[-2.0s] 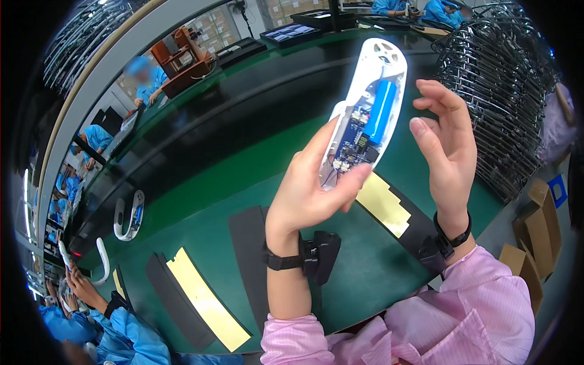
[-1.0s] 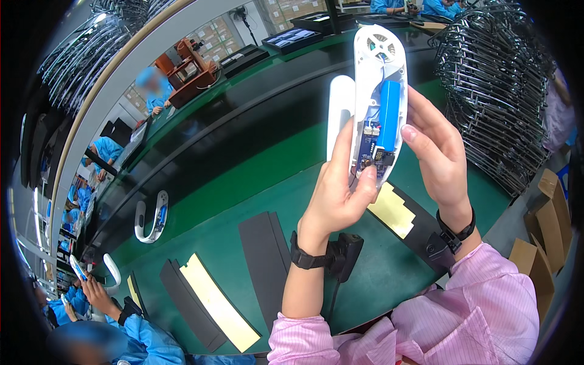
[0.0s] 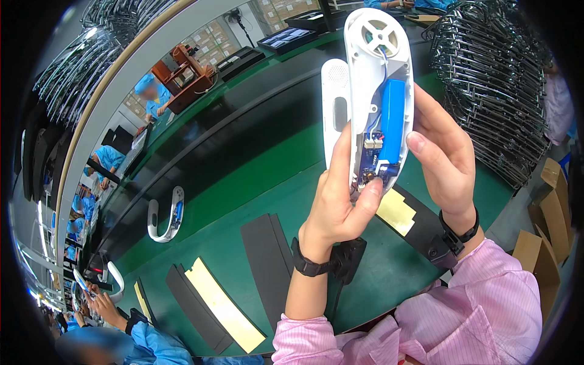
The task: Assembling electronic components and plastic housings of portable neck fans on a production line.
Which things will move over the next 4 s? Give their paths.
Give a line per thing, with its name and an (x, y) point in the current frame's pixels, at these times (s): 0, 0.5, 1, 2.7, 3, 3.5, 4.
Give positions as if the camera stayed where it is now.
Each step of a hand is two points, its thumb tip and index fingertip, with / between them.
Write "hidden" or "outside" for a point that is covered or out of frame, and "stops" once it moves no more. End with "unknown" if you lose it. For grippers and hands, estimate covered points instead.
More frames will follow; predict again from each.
white neck fan with exposed blue battery: (380, 105) (378, 104) (285, 239) (157, 190) (115, 277) outside hidden
left hand: (377, 181)/(352, 121) (374, 183)/(349, 122) (155, 354)/(116, 319) (135, 132)/(161, 144) (60, 220)/(86, 193) outside/(295, 339) outside
right hand: (414, 136)/(404, 80) (416, 140)/(400, 82) (429, 183)/(400, 127) outside/(325, 50) outside/(301, 52) (523, 187)/(421, 157) (518, 327)/(470, 344)

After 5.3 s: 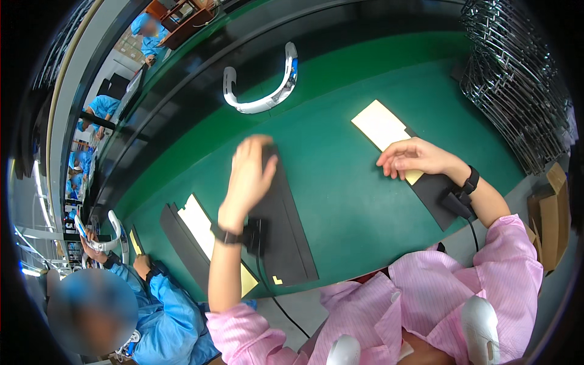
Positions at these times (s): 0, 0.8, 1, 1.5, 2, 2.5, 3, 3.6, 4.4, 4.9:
white U-shaped neck fan with open housing: (266, 103) (271, 115) (299, 105) (288, 116) (292, 115) (302, 108) (297, 110) (305, 96) (302, 91) (310, 73)
left hand: (273, 161)/(268, 137) (247, 73)/(279, 62) (277, 68)/(302, 62) (248, 106)/(254, 88) (277, 111)/(255, 90) (286, 111)/(268, 85) (284, 110)/(259, 79) (303, 89)/(293, 59) (378, 87)/(321, 50) (367, 76)/(307, 40)
right hand: (395, 166)/(381, 165) (384, 146)/(380, 130) (370, 128)/(367, 108) (346, 122)/(351, 108) (351, 102)/(359, 96) (361, 85)/(368, 78) (365, 92)/(365, 83) (370, 87)/(371, 75) (402, 83)/(395, 73) (413, 85)/(409, 77)

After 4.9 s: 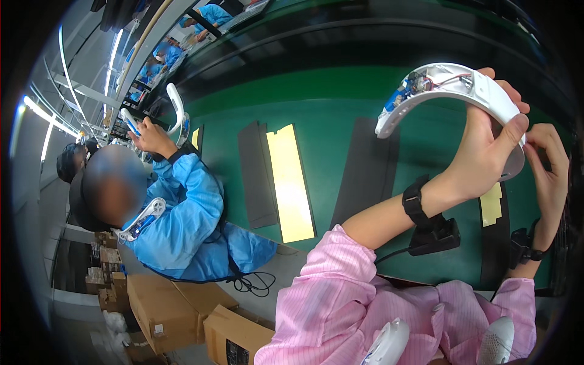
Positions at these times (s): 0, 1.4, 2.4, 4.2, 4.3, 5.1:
white U-shaped neck fan with open housing: (474, 89) (505, 191) (421, 88) (489, 78) stops
left hand: (522, 125)/(489, 66) (423, 223)/(439, 180) (404, 113)/(417, 82) (438, 260)/(453, 248) (435, 260)/(448, 249) (317, 361)/(316, 342)
right hand: (530, 148)/(531, 141) (499, 209)/(497, 202) (471, 184)/(468, 182) (473, 178)/(468, 177) stops

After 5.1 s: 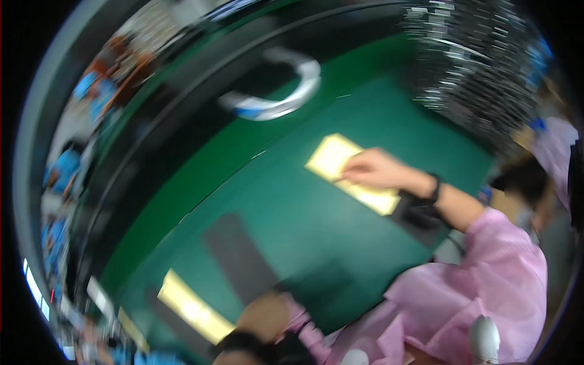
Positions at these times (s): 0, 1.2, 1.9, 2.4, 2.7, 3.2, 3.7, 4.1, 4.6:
right hand: (347, 178)/(344, 178) (369, 177)/(367, 178) (369, 174)/(385, 180) (364, 173)/(380, 178) stops

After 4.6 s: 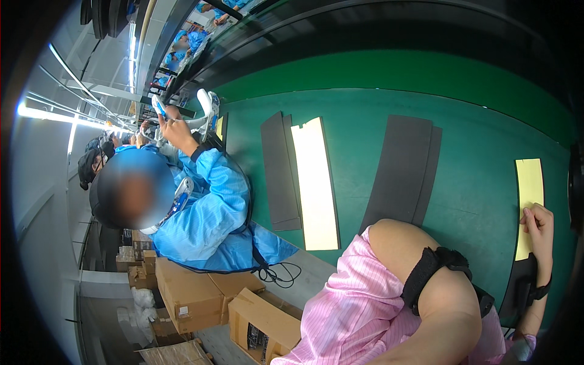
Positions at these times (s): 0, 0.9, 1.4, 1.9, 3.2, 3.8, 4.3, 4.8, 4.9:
right hand: (527, 209)/(528, 225) (527, 209)/(527, 225) (527, 210)/(528, 225) (527, 210)/(527, 225) (527, 210)/(527, 225) (525, 204)/(526, 220) (523, 193)/(525, 209) (528, 202)/(530, 218) (527, 202)/(529, 218)

